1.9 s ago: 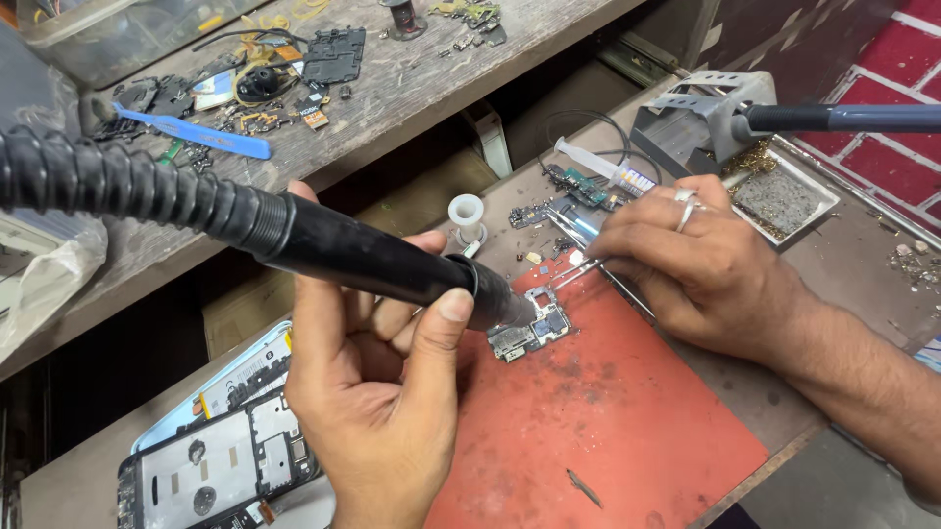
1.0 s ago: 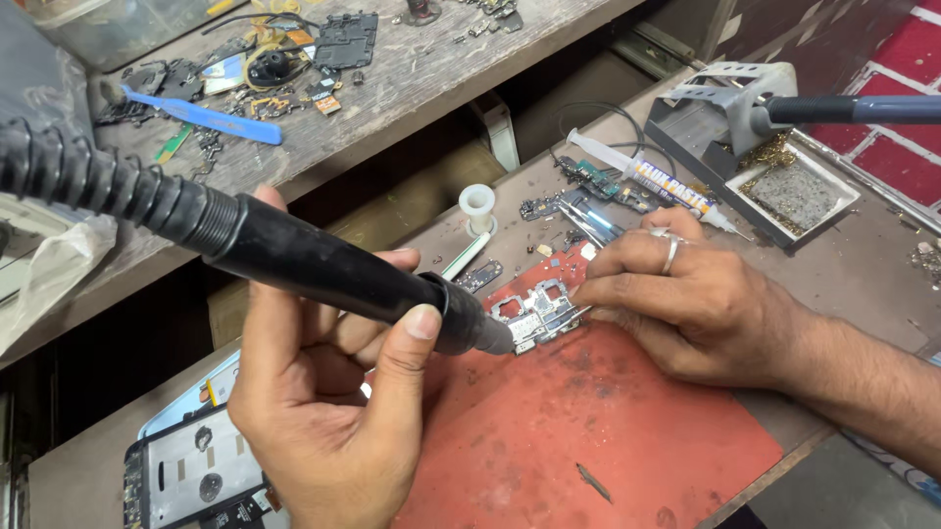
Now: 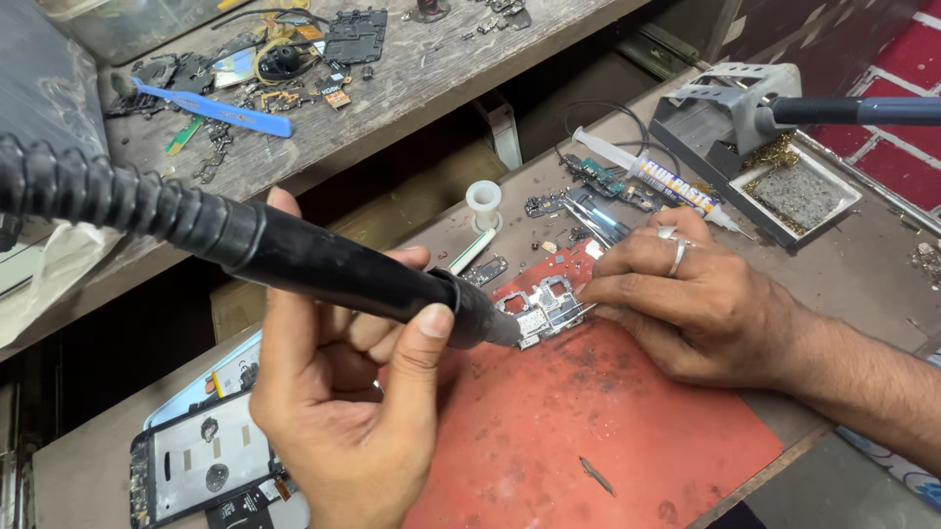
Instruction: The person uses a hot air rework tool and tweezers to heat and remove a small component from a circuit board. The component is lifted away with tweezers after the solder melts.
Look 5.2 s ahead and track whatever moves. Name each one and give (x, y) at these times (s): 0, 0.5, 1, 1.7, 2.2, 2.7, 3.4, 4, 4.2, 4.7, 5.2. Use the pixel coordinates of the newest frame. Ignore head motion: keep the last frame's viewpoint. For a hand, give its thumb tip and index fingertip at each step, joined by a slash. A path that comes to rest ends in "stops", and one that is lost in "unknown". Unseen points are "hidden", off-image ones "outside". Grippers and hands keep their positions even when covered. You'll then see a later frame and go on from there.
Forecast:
left hand: (435, 310)/(278, 210) (431, 308)/(273, 208) (427, 304)/(282, 215) (425, 300)/(274, 210) (442, 305)/(290, 206) (437, 307)/(288, 207) (441, 310)/(295, 208) (444, 310)/(298, 207) (442, 311)/(296, 208) (443, 316)/(298, 207) (445, 312)/(302, 203)

